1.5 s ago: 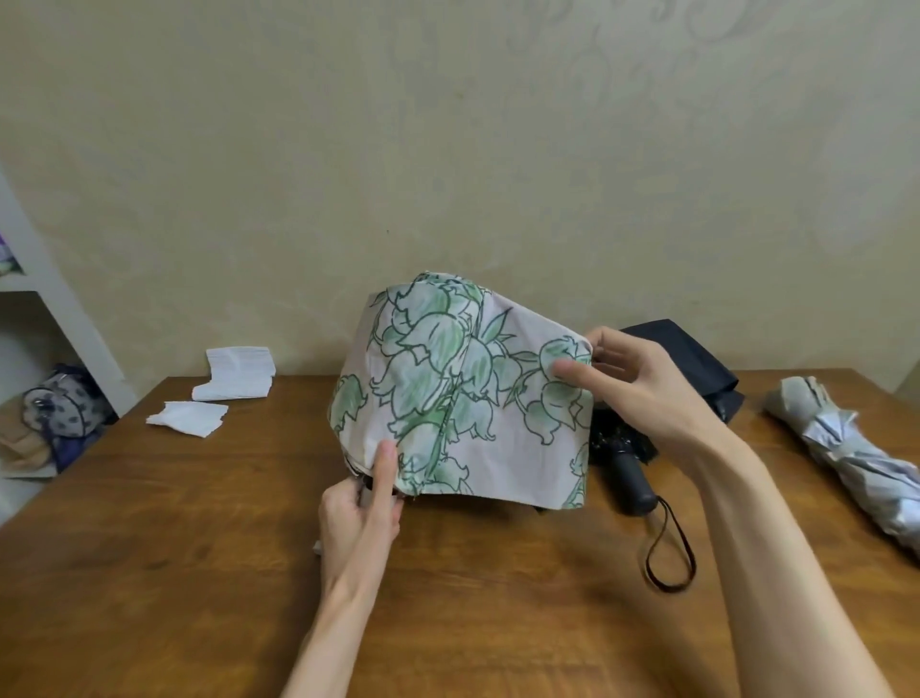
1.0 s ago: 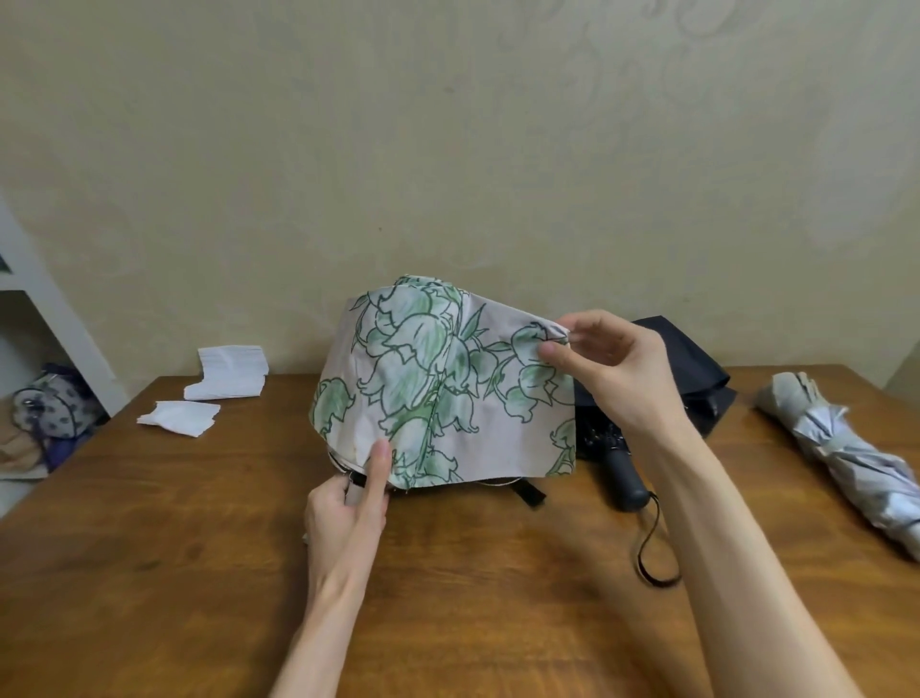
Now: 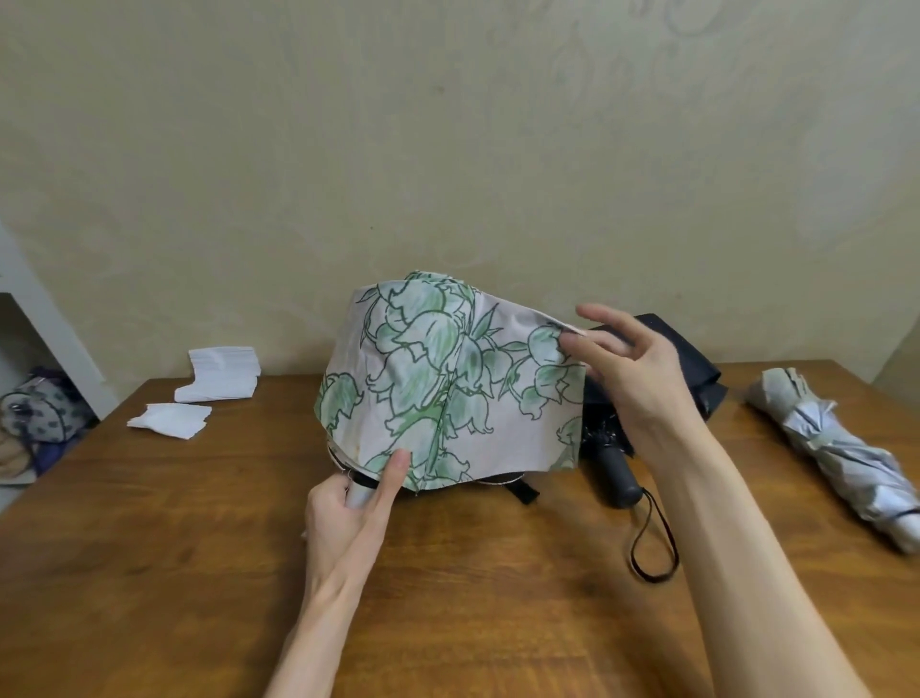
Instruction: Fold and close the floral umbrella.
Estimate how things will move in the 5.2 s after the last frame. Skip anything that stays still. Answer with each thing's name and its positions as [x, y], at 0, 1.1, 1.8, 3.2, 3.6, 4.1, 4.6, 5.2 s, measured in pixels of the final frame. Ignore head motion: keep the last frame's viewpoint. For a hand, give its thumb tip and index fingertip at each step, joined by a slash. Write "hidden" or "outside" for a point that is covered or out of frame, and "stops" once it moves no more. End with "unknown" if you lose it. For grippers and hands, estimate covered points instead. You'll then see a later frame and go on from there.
floral umbrella: [425, 386] [408, 378] [408, 395] [430, 389] [434, 400] [435, 392] [371, 365] [374, 368]
left hand: [403, 459]/[378, 513] [385, 450]/[366, 506] [376, 460]/[357, 509] [468, 501]/[429, 482] [438, 463]/[436, 493] [416, 454]/[429, 485] [333, 438]/[372, 450] [356, 449]/[373, 470]
right hand: [562, 337]/[572, 313] [547, 348]/[549, 354] [569, 366]/[559, 381] [461, 340]/[459, 358] [452, 361]/[444, 324] [520, 306]/[528, 258] [474, 408]/[484, 419] [471, 398]/[502, 397]

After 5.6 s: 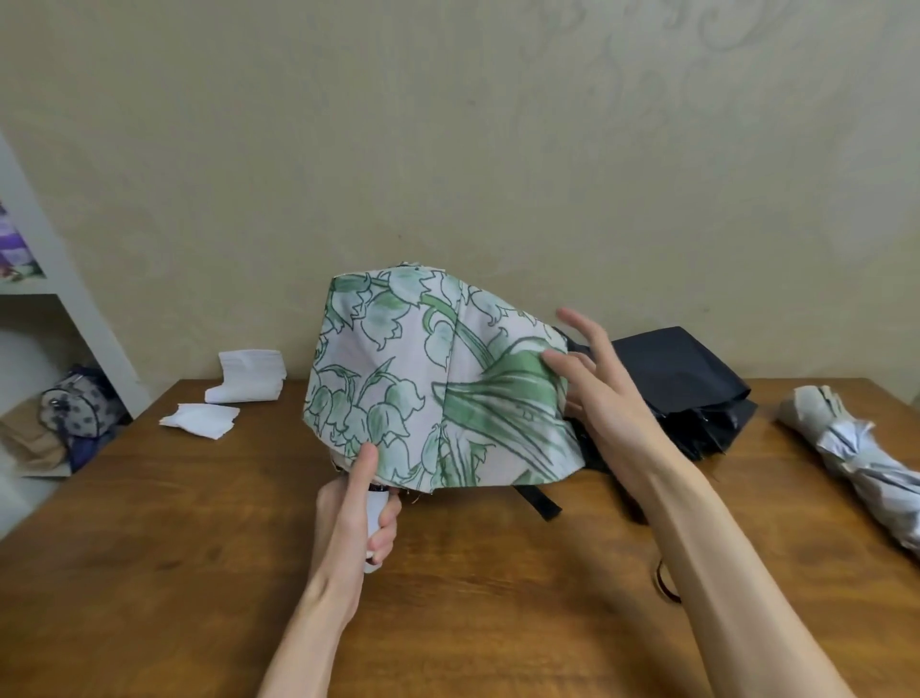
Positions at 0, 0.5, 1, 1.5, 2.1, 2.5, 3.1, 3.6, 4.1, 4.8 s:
floral umbrella: [411, 381] [431, 400] [441, 401] [441, 396] [438, 396] [426, 390] [398, 373] [386, 369] [405, 376] [453, 394]
left hand: [368, 446]/[407, 467] [384, 460]/[402, 489] [396, 455]/[402, 496] [394, 456]/[413, 477] [403, 454]/[409, 491] [394, 450]/[403, 484] [364, 443]/[390, 468] [359, 442]/[381, 470] [372, 445]/[395, 482] [415, 461]/[432, 481]
right hand: [544, 349]/[551, 311] [566, 402]/[560, 388] [572, 360]/[582, 358] [563, 363]/[587, 373] [572, 365]/[584, 375] [563, 371]/[577, 383] [532, 400]/[536, 412] [532, 374]/[532, 365] [533, 354]/[516, 369] [605, 328]/[587, 361]

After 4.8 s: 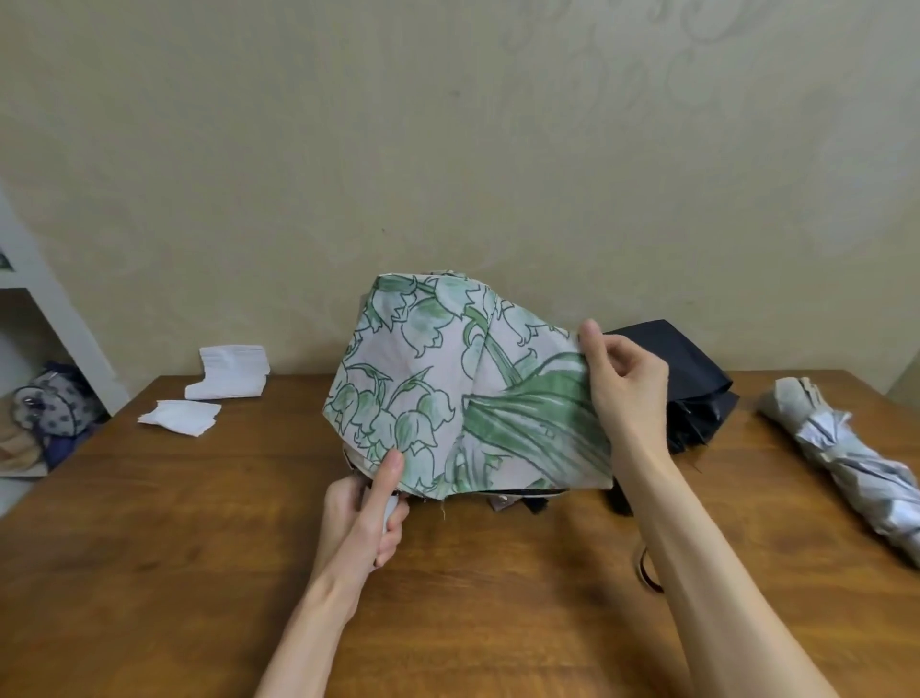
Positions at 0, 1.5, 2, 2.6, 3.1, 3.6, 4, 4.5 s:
floral umbrella: [437, 389] [436, 388] [450, 392] [447, 394] [443, 392] [428, 392] [429, 394] [448, 412]
left hand: [397, 457]/[417, 476] [467, 484]/[454, 501] [466, 486]/[456, 516] [457, 478]/[452, 520] [457, 475]/[451, 504] [442, 471]/[443, 497] [452, 478]/[439, 516] [467, 478]/[467, 487]
right hand: [589, 321]/[571, 354] [467, 337]/[445, 326] [482, 324]/[495, 291] [470, 305]/[475, 313] [453, 294]/[461, 305] [431, 335]/[439, 313] [419, 409]/[420, 384] [429, 332]/[443, 317]

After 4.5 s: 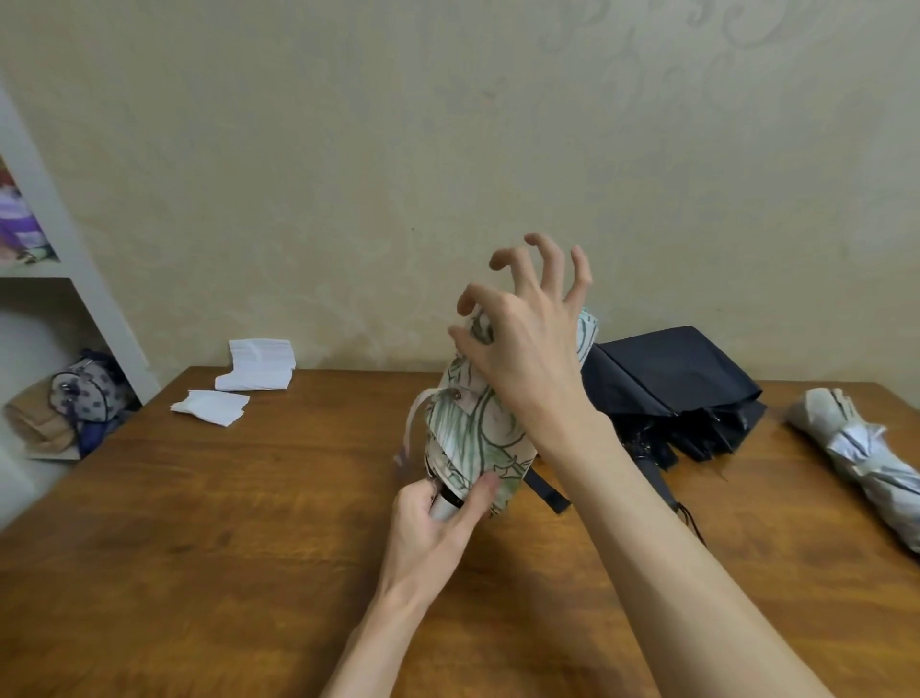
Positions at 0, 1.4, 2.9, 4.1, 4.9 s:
floral umbrella: [477, 410] [456, 384] [455, 385] [456, 393] [458, 395]
left hand: [496, 476]/[494, 484] [404, 444]/[429, 482] [412, 448]/[421, 487] [428, 461]/[421, 500] [426, 456]/[415, 495]
right hand: [460, 331]/[474, 316] [579, 364]/[569, 330] [590, 358]/[586, 352] [577, 400]/[572, 395] [586, 363]/[584, 371]

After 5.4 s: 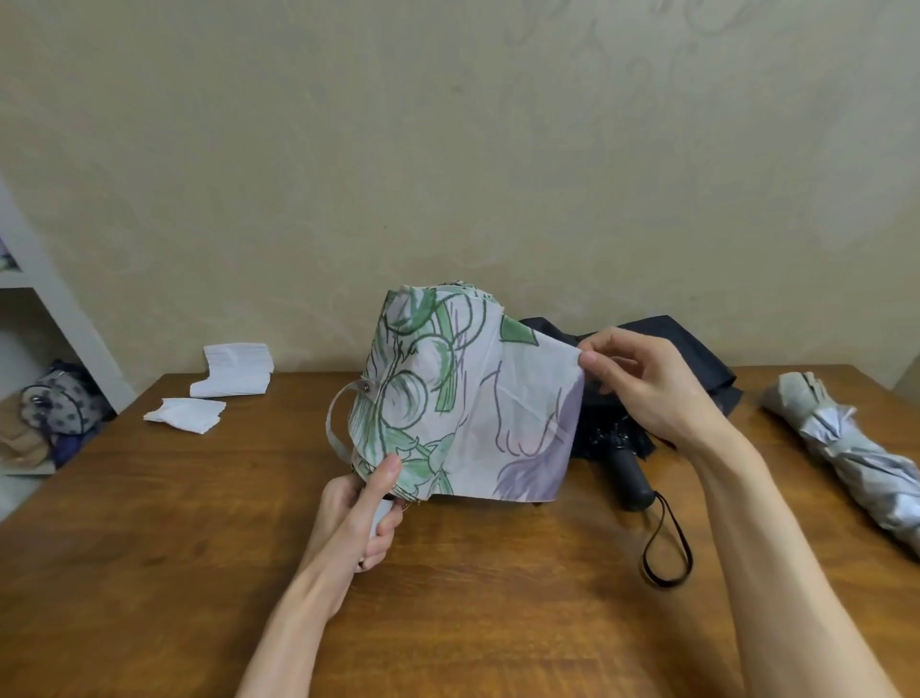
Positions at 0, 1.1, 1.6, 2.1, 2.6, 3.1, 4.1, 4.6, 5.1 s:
floral umbrella: [440, 397] [434, 384] [417, 376] [420, 381] [438, 389] [465, 407] [437, 389] [418, 375] [411, 377]
left hand: [403, 459]/[402, 500] [393, 453]/[398, 487] [383, 447]/[393, 483] [408, 439]/[408, 493] [456, 461]/[434, 511] [486, 498]/[452, 536] [418, 438]/[431, 502] [404, 434]/[430, 494] [403, 436]/[425, 488]
right hand: [584, 355]/[578, 367] [571, 338]/[561, 341] [536, 382]/[537, 381] [519, 339]/[520, 358] [458, 364]/[433, 349] [493, 345]/[499, 310] [464, 436]/[503, 418] [419, 460]/[452, 451] [439, 423]/[393, 398]

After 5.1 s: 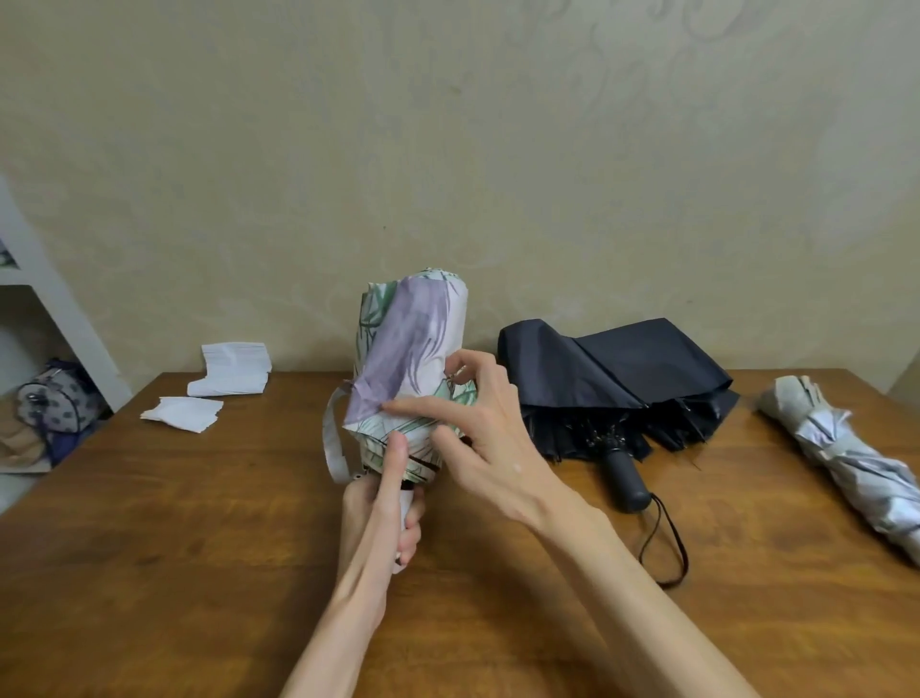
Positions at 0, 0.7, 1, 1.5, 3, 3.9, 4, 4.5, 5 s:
floral umbrella: [408, 377] [494, 403] [462, 392] [434, 391] [422, 390] [442, 399] [443, 402] [455, 406] [460, 413]
left hand: [400, 435]/[421, 488] [479, 466]/[453, 528] [440, 442]/[431, 519] [370, 425]/[413, 489] [363, 432]/[377, 477] [414, 446]/[407, 521] [421, 458]/[412, 522] [447, 473]/[435, 505] [434, 456]/[433, 508]
right hand: [436, 423]/[390, 397] [498, 353]/[524, 345] [502, 313]/[492, 323] [522, 403]/[537, 314] [550, 361]/[537, 366] [475, 357]/[480, 343] [473, 357]/[470, 331] [482, 343]/[500, 344] [509, 324]/[546, 305]

